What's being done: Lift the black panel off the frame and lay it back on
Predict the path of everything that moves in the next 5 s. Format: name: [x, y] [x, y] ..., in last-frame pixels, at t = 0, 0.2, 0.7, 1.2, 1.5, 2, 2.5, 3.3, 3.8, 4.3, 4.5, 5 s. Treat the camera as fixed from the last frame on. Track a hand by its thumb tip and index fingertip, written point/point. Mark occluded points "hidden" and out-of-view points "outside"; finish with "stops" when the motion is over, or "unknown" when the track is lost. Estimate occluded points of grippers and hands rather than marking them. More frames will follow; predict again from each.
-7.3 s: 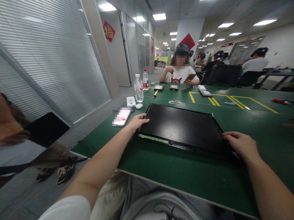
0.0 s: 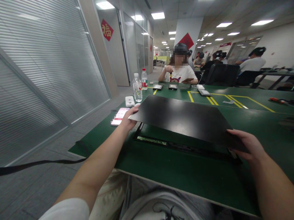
black flat panel: [182, 118] [180, 118] [176, 118] [178, 119] [180, 121] stops
left hand: [139, 110]/[143, 104] [137, 109]/[140, 103] [138, 111]/[141, 103] [141, 112]/[142, 107] [144, 114]/[145, 110] [146, 116]/[146, 112] [146, 117]/[146, 113] [149, 118]/[146, 114] [149, 116]/[146, 113] stops
right hand: [223, 134]/[224, 131] [221, 134]/[217, 130] [223, 134]/[221, 128] [223, 132]/[223, 128] [225, 133]/[225, 129] [226, 133]/[225, 130] [224, 133]/[223, 132] [222, 134]/[221, 133] [222, 135]/[220, 136] stops

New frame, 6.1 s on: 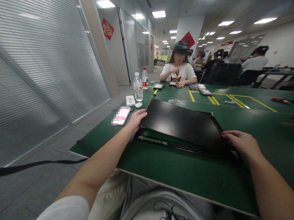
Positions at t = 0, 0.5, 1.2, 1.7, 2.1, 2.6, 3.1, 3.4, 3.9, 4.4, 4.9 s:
left hand: [149, 113]/[148, 111] [150, 118]/[146, 114] [148, 123]/[146, 123] [147, 123]/[147, 122] [147, 124]/[147, 122] [148, 124]/[147, 123] [152, 132]/[152, 121] [151, 137]/[155, 124] [149, 136]/[156, 125] [149, 125]/[149, 118] [144, 122]/[145, 120]

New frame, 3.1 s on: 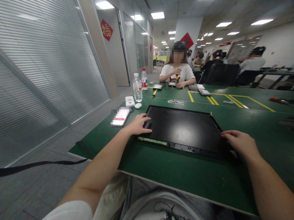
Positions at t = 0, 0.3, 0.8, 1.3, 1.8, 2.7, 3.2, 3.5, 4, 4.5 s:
left hand: [151, 133]/[151, 121] [151, 138]/[155, 125] [148, 137]/[155, 126] [149, 126]/[148, 118] [143, 123]/[145, 121] [147, 118]/[145, 113] [147, 117]/[144, 112] [150, 118]/[150, 114] [151, 121]/[149, 114] [151, 122]/[150, 115]

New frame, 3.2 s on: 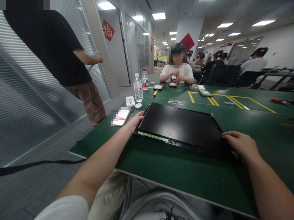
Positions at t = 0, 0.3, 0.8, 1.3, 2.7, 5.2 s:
black flat panel: [182, 125] [182, 125] [181, 125] [181, 126] [192, 117] [248, 129]
left hand: [147, 117]/[144, 112] [150, 118]/[150, 114] [151, 121]/[150, 114] [151, 122]/[150, 115] [147, 114]/[147, 106] [150, 128]/[150, 122]
right hand: [224, 135]/[223, 137] [224, 136]/[223, 137] [224, 135]/[222, 137] [224, 135]/[222, 137] [247, 124]/[238, 126] [259, 144]/[267, 143]

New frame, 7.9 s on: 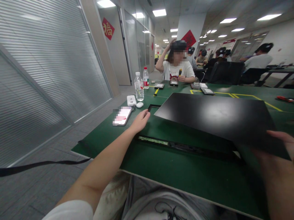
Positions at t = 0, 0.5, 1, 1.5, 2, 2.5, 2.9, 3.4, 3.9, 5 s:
black flat panel: hidden [204, 121] [186, 119] [177, 119] [181, 121] [179, 119] [182, 120] [182, 121] [182, 122] [182, 125]
left hand: [149, 113]/[150, 110] [151, 115]/[151, 112] [141, 108]/[142, 103] [140, 107]/[140, 101] [146, 111]/[145, 106] [142, 109]/[142, 103] [146, 111]/[145, 106] [148, 112]/[147, 108] [150, 113]/[149, 111] [151, 116]/[149, 113]

